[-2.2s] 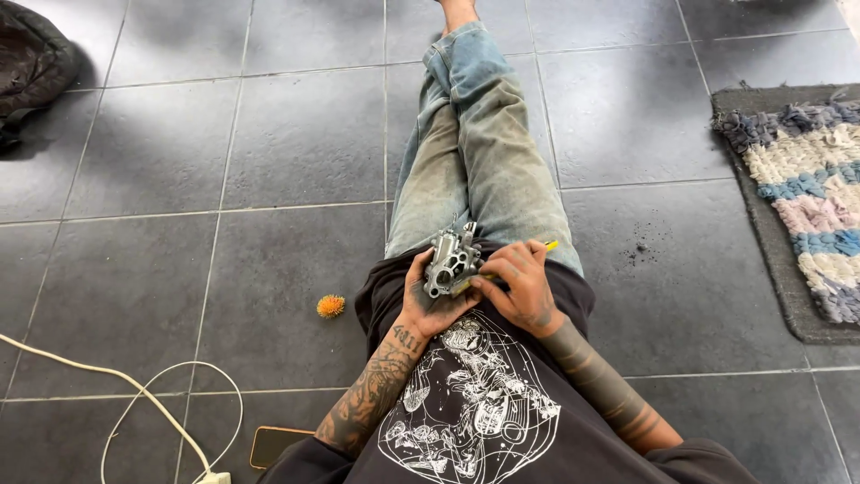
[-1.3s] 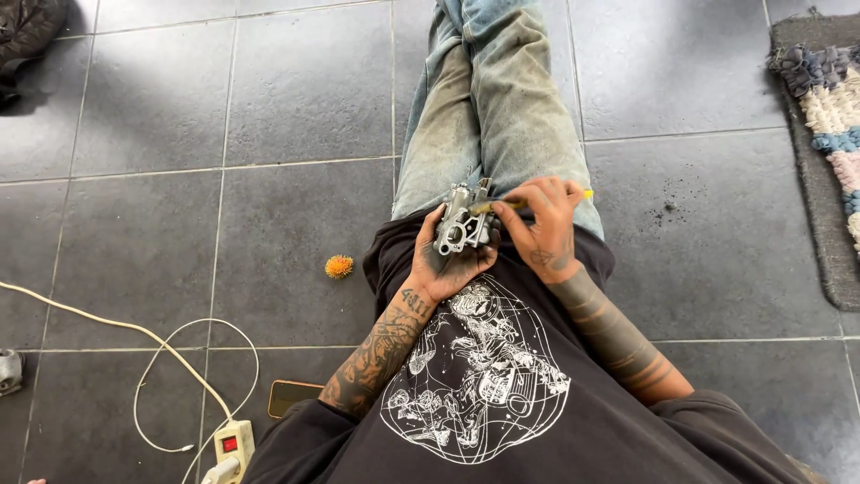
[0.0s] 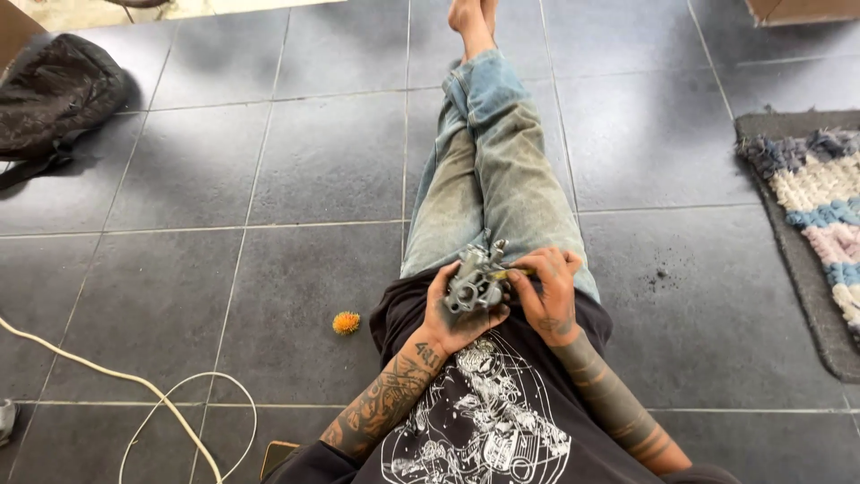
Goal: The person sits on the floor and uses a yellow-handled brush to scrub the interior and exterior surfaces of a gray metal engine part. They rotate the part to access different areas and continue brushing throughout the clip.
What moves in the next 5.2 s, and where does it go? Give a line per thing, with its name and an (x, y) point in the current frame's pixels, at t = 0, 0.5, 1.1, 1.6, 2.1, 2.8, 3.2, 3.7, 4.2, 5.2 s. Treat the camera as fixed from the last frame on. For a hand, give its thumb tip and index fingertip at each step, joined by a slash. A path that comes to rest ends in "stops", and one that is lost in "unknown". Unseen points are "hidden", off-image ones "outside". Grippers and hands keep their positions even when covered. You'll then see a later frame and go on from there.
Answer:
gray metal engine part: (474, 280) (499, 266) (480, 254) (483, 255) (492, 254) (497, 249) (500, 250) (494, 248) (469, 135) (475, 62)
yellow-handled brush: (529, 272) (549, 274) (539, 270) (526, 274) (551, 266) (545, 267) (558, 261) (534, 263) (512, 107) (508, 28)
left hand: (457, 261)/(494, 268) (480, 248)/(500, 254) (463, 237)/(490, 248) (465, 236)/(493, 248) (471, 238)/(503, 243) (481, 233)/(505, 246) (482, 236)/(508, 247) (477, 233)/(500, 244) (450, 104)/(477, 120) (459, 46)/(480, 59)
right hand: (506, 269)/(512, 268) (522, 265)/(527, 268) (506, 267)/(512, 271) (499, 271)/(507, 270) (519, 259)/(525, 264) (516, 261)/(526, 263) (527, 252)/(537, 256) (507, 258)/(512, 260) (485, 117)/(487, 112) (488, 38)/(499, 41)

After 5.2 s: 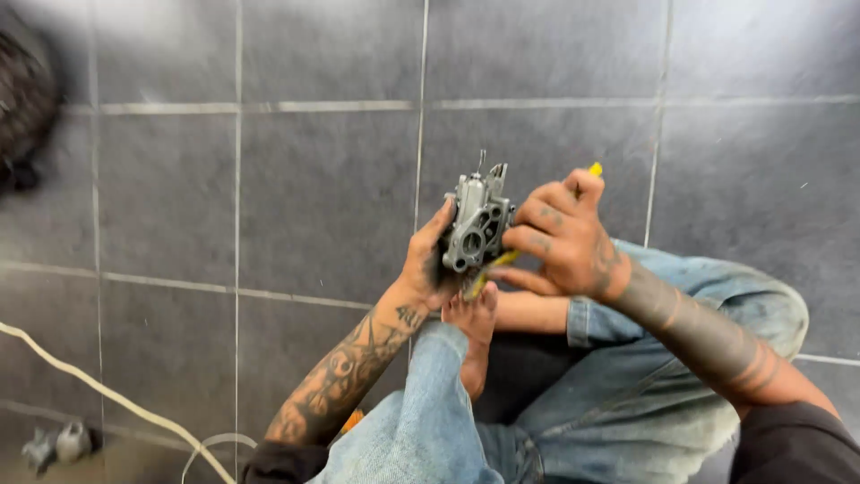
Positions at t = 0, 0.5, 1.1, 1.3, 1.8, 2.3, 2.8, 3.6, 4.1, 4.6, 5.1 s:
gray metal engine part: (478, 222) (462, 232) (482, 234) (482, 235) (478, 235) (476, 238) (481, 235) stops
yellow-handled brush: (535, 231) (522, 206) (521, 204) (525, 205) (525, 204) (522, 213) (529, 195) (530, 207) (532, 199) (526, 208) (528, 199)
left hand: (453, 198)/(490, 200) (434, 210)/(471, 219) (451, 213)/(470, 214) (455, 216)/(470, 216) (455, 224)/(473, 223) (448, 224)/(470, 223) (455, 222)/(478, 230) (455, 219)/(482, 229) (460, 217)/(487, 226) (461, 223)/(487, 232) (467, 221)/(493, 232)
right hand: (491, 269)/(517, 239) (493, 216)/(514, 214) (496, 210)/(514, 210) (496, 210)/(516, 210) (493, 215)/(512, 214) (492, 225)/(512, 218) (497, 210)/(516, 205) (498, 222)/(517, 215) (500, 213)/(517, 208) (498, 220)/(514, 209) (496, 219)/(514, 209)

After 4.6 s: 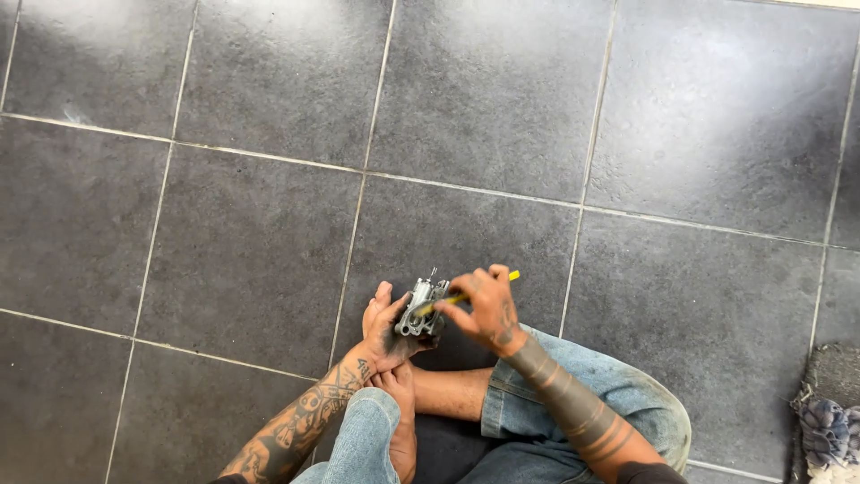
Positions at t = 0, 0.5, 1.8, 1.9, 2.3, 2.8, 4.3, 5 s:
yellow-handled brush: (465, 294) (467, 288) (474, 285) (487, 274) (480, 285) (459, 301) (482, 275) (482, 279)
left hand: (402, 293)/(430, 301) (408, 293)/(436, 304) (404, 289)/(432, 300) (404, 290)/(431, 300) (418, 289)/(433, 305) (409, 290)/(427, 299) (412, 295)/(425, 298) (421, 292)/(428, 293)
right hand: (435, 304)/(453, 293) (433, 305)/(453, 295) (441, 301)/(461, 293) (449, 292)/(471, 285) (445, 300)/(467, 293) (435, 313)/(452, 301) (449, 290)/(469, 282) (448, 295)/(468, 285)

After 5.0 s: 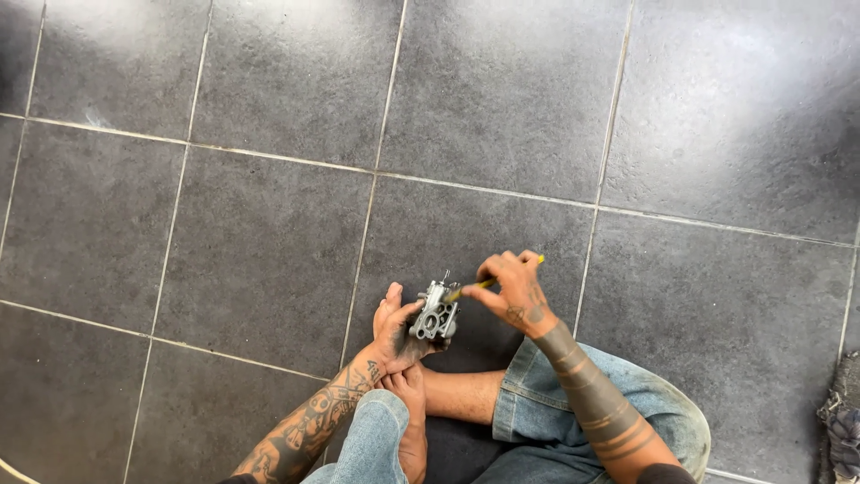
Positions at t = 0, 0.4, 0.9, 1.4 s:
yellow-handled brush: (493, 280) (500, 278) (480, 296) (491, 288)
left hand: (432, 293)/(439, 294) (439, 297)/(437, 286) (418, 290)/(431, 297) (425, 321)/(408, 297)

